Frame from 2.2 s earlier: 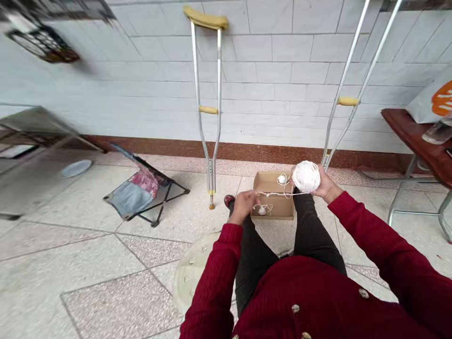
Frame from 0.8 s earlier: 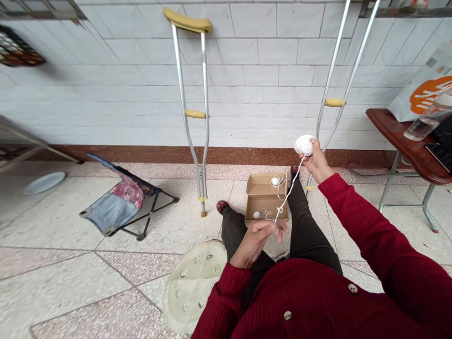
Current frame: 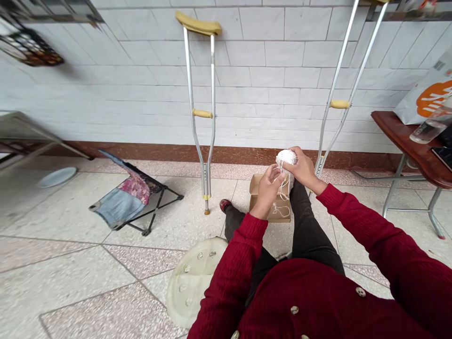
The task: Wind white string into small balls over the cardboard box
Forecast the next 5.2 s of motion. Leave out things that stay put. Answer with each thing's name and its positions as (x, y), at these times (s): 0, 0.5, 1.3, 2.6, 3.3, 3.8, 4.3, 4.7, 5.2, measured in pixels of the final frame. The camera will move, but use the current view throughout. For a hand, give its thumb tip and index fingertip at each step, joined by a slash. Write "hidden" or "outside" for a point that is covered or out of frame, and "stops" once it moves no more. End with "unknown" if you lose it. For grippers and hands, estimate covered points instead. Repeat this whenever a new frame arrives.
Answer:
large white string ball: (286, 158) (290, 165) (285, 211) (292, 195) (286, 185) (282, 190) (290, 190) (289, 191) (277, 204)
left hand: (284, 175)/(279, 166) (281, 185)/(284, 195) (281, 201)/(280, 209) (268, 198)/(271, 187) (278, 202)/(281, 209) (280, 222)/(283, 229) (257, 220)/(262, 228) (255, 219)/(260, 225) (283, 225)/(286, 232)
right hand: (284, 162)/(288, 152) (287, 166)/(290, 161) (285, 211)/(284, 206) (287, 196)/(289, 194) (282, 182)/(286, 184) (285, 184)/(279, 186) (292, 187)/(288, 183) (289, 184)/(287, 186) (279, 193)/(275, 199)

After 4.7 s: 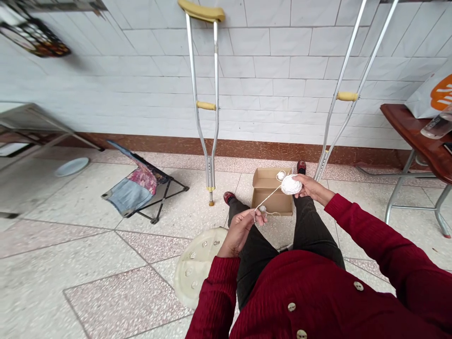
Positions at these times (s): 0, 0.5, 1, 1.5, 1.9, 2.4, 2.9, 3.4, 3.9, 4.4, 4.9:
large white string ball: (291, 185) (279, 197) (287, 215) (288, 168) (292, 205) (284, 167) (286, 200) (288, 165) (288, 201) (279, 169) (280, 167)
small white string ball: (263, 209) (263, 209) (263, 209) (263, 209) (263, 209) (263, 209) (269, 209) (275, 209) (267, 223) (264, 199) (264, 205)
left hand: (256, 211)/(262, 216) (284, 218)/(287, 225) (280, 199)/(273, 202) (281, 198)/(281, 208) (278, 195)/(276, 202) (280, 196)/(283, 204) (275, 189)/(274, 197) (283, 195)/(282, 205) (274, 182)/(269, 190) (267, 158)/(262, 169) (268, 155)/(265, 166)
right hand: (291, 178)/(290, 180) (281, 186)/(277, 192) (285, 211)/(289, 206) (290, 161)/(288, 164) (287, 201)/(288, 195) (288, 161)/(286, 162) (285, 192)/(285, 189) (293, 158)/(291, 161) (286, 192)/(287, 191) (275, 165)/(282, 161) (277, 163)/(284, 159)

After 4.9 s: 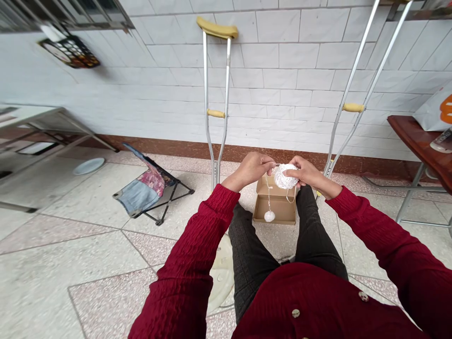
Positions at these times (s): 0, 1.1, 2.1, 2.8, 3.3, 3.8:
large white string ball: (285, 176) (291, 177) (293, 174) (300, 152) (294, 146) (288, 156)
small white string ball: (269, 217) (273, 211) (273, 212) (270, 239) (270, 222) (275, 233)
left hand: (274, 164)/(270, 175) (279, 166)/(276, 176) (282, 172)/(276, 182) (279, 190)/(277, 200) (281, 187)/(284, 179) (285, 175)/(286, 186)
right hand: (282, 172)/(290, 168) (288, 173)/(294, 169) (289, 172)/(297, 166) (297, 149)/(306, 142) (293, 144)/(303, 136) (288, 153)/(293, 152)

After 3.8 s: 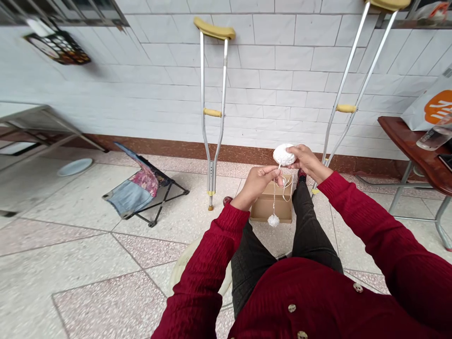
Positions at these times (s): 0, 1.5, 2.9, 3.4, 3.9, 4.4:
large white string ball: (284, 154) (282, 173) (283, 177) (281, 163) (283, 171) (287, 213)
small white string ball: (273, 220) (278, 200) hidden hidden hidden hidden
left hand: (282, 171)/(283, 182) (278, 183)/(280, 191) (272, 198)/(272, 207) (286, 180)/(288, 185) (283, 197)/(288, 205) (274, 191)/(272, 197)
right hand: (285, 151)/(289, 151) (281, 169)/(282, 162) (287, 164)/(283, 166) (281, 159)/(286, 159) (284, 161)/(283, 166) (286, 207)/(285, 209)

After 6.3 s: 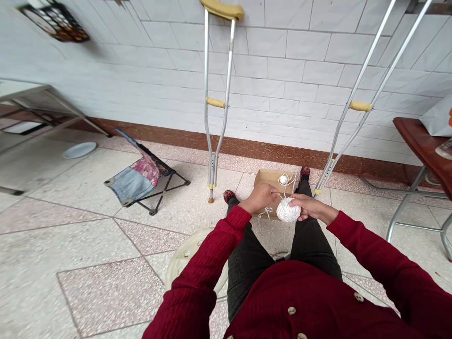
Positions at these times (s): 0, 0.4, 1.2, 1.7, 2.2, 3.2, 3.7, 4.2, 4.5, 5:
large white string ball: (288, 210) (291, 174) (302, 156) (307, 150) (299, 160) (291, 178) (302, 167) (290, 202) (289, 184) (289, 207)
left hand: (279, 194)/(277, 202) (287, 193)/(287, 200) (275, 202)/(279, 203) (270, 201)/(269, 200) (297, 186)/(296, 196) (293, 198)/(291, 206) (292, 219)/(288, 231) (285, 201)/(279, 208) (288, 200)/(286, 209) (272, 198)/(271, 207)
right hand: (287, 205)/(287, 203) (295, 169)/(293, 170) (308, 151)/(304, 151) (313, 145)/(309, 145) (303, 155)/(302, 156) (296, 171)/(294, 174) (308, 159)/(305, 162) (287, 203)/(292, 195) (292, 178)/(290, 180) (291, 197)/(290, 201)

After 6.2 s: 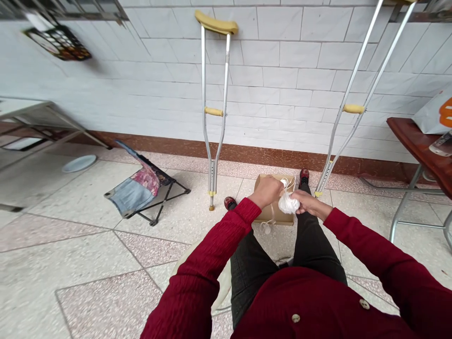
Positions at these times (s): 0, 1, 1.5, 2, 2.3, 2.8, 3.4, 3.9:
large white string ball: (288, 202) (289, 214) (288, 181) (294, 202) (289, 218) (287, 194) (299, 200) (291, 206)
left hand: (281, 187)/(278, 193) (279, 185)/(277, 191) (289, 205)/(288, 218) (272, 202)/(273, 209) (274, 194)/(273, 200) (287, 208)/(286, 220) (283, 222)/(282, 233) (283, 206)/(281, 212)
right hand: (288, 198)/(289, 198) (289, 216)/(286, 207) (291, 175)/(291, 176) (298, 198)/(292, 193) (290, 220)/(284, 209) (287, 193)/(293, 188) (304, 193)/(296, 193) (288, 203)/(292, 201)

